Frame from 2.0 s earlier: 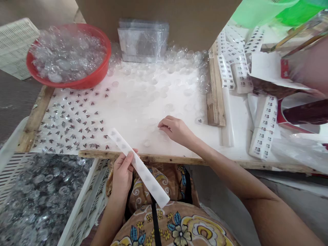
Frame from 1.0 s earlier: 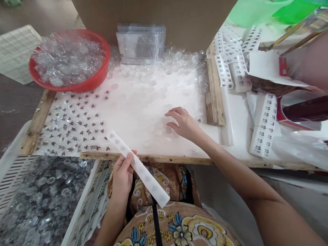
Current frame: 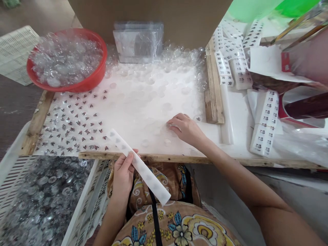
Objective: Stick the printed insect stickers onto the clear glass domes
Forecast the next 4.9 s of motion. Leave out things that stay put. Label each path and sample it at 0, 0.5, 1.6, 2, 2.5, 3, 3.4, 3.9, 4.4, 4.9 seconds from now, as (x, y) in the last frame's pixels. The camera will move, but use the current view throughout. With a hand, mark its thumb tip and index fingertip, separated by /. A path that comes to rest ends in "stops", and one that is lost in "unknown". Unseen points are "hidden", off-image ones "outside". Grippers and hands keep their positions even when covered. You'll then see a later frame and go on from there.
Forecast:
right hand: (170, 126)/(167, 125) (169, 125)/(163, 122) (174, 118)/(170, 114) (168, 114)/(163, 110) (165, 113)/(160, 112) (164, 112)/(164, 109) (145, 121)/(138, 122) (141, 120)/(137, 124) (134, 123)/(133, 119) (166, 103)/(163, 98)

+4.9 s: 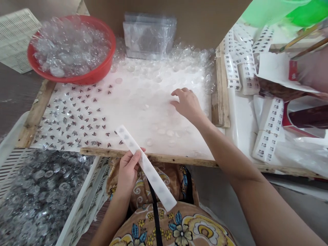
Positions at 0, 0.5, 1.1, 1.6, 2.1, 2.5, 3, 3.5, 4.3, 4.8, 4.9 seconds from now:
white strip of insect stickers: (146, 168) (147, 168) (147, 168) (138, 161) (148, 160) (144, 163) (138, 162) (147, 163) (155, 148) (171, 151) (172, 152)
translucent cover film strip: hidden hidden hidden hidden hidden hidden hidden (150, 161) (269, 99) (232, 117) (229, 115)
left hand: (140, 151)/(143, 151) (140, 152)/(143, 151) (141, 151)/(143, 150) (132, 150)/(135, 147) (148, 154)/(151, 152) (141, 153)/(145, 155) (135, 155)/(139, 156) (146, 157)/(147, 159) (152, 139)/(149, 141) (164, 130)/(160, 131) (165, 129)/(164, 130)
right hand: (173, 102)/(170, 96) (170, 104)/(168, 96) (173, 104)/(167, 98) (164, 110)/(162, 102) (141, 145)/(136, 142) (141, 149)/(138, 141) (148, 167)/(144, 163) (150, 162)/(150, 154) (284, 114)/(282, 113) (242, 118)/(239, 115) (239, 116)/(237, 113)

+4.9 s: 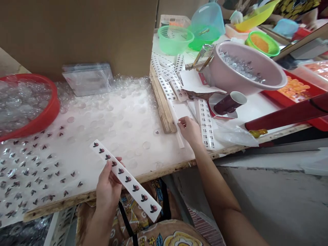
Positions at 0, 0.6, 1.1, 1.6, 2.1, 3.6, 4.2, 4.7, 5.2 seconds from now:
white strip of insect stickers: (126, 180) (126, 169) (132, 168) (131, 167) (127, 173) (26, 230) (38, 222) (38, 225) (39, 219)
translucent cover film strip: (176, 124) (177, 124) (182, 127) stops
small insect sticker: hidden hidden hidden hidden hidden (95, 156) (96, 171) stops
left hand: (111, 160)/(116, 159) (120, 159)/(121, 158) (125, 159)/(128, 160) (121, 164)/(125, 161) (119, 167)/(121, 164) (75, 201)/(77, 200) (73, 203)/(80, 201) (75, 203)/(81, 203) (74, 202)/(78, 203)
right hand: (180, 123)/(179, 121) (177, 121)/(177, 118) (192, 123)/(193, 124) (137, 166)/(138, 167) (126, 174)/(126, 168) (98, 156)/(100, 157) (100, 168)/(100, 169) (89, 176)/(87, 176) (103, 167)/(104, 169)

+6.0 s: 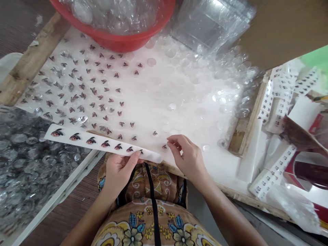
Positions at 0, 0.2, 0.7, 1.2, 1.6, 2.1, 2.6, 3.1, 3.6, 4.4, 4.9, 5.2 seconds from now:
white strip of insect stickers: (102, 143) (110, 142) (117, 145) (117, 144) (103, 143) (139, 147) (150, 148) (150, 148) (150, 147) (132, 139) (126, 144) (134, 146)
clear glass dome with insect sticker: (165, 146) (165, 146) (165, 146) (165, 146) (165, 146) (168, 150) (164, 158) (164, 158) (164, 157) (163, 144) stops
small insect sticker: hidden (147, 154) (180, 133) (171, 133) (174, 134) (177, 135) stops
left hand: (141, 153)/(141, 154) (145, 156)/(144, 147) (137, 156)/(141, 161) (136, 156)/(138, 146) (128, 157)/(133, 159) (153, 157)/(152, 157) (161, 162)/(162, 163) (161, 162)/(162, 163) (162, 161)/(162, 163) (138, 145)/(151, 149) unknown
right hand: (169, 144)/(166, 142) (151, 155)/(149, 151) (181, 135)/(182, 137) (175, 133)/(175, 136) (173, 141)/(171, 139) (165, 156)/(166, 147) (164, 169)/(161, 154) (163, 168)/(161, 153) (164, 167)/(161, 154) (162, 148)/(161, 142) (157, 156)/(155, 154) (160, 157)/(154, 157)

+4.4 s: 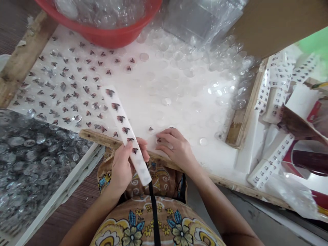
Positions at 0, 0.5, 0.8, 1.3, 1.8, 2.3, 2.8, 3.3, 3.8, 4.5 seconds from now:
white strip of insect stickers: (126, 135) (121, 141) (129, 143) (131, 143) (131, 144) (134, 144) (129, 140) (135, 145) (135, 146) (131, 143)
small insect sticker: hidden hidden (151, 150) (164, 122) (160, 122) (159, 131) stops
small insect sticker: hidden hidden hidden hidden hidden (142, 148) (138, 143) (161, 115) (158, 117) (159, 124)
right hand: (158, 144)/(157, 138) (153, 151)/(150, 149) (156, 153)/(150, 152) (166, 122)/(169, 124) (163, 123)/(162, 124) (147, 144)/(145, 146) (145, 143)/(142, 147) (164, 114)/(167, 115) (162, 116)/(160, 116) (140, 142)/(137, 148)

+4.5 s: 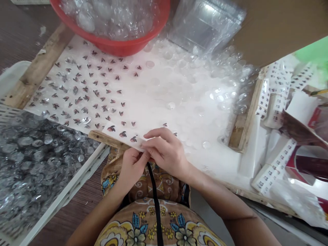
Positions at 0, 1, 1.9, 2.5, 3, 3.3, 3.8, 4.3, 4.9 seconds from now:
small insect sticker: (143, 146) (153, 111) (154, 114) stops
small insect sticker: (134, 139) (135, 139) (160, 112) (171, 101) (170, 103) (168, 104) (167, 109) (166, 114) (166, 114)
left hand: (156, 149)/(153, 160) (155, 149)/(158, 148) (156, 150)/(157, 155) (155, 149)/(159, 149) (155, 149)/(158, 149) (155, 150)/(158, 149) (155, 149)/(159, 149) (155, 149)/(159, 148) (157, 149)/(155, 161)
right hand: (149, 142)/(145, 147) (156, 111)/(156, 111) (157, 114)/(160, 117) (174, 103)/(176, 104) (172, 103)/(174, 104) (172, 105)/(172, 105) (169, 110)/(169, 109) (171, 111)/(169, 111) (142, 143)/(142, 140)

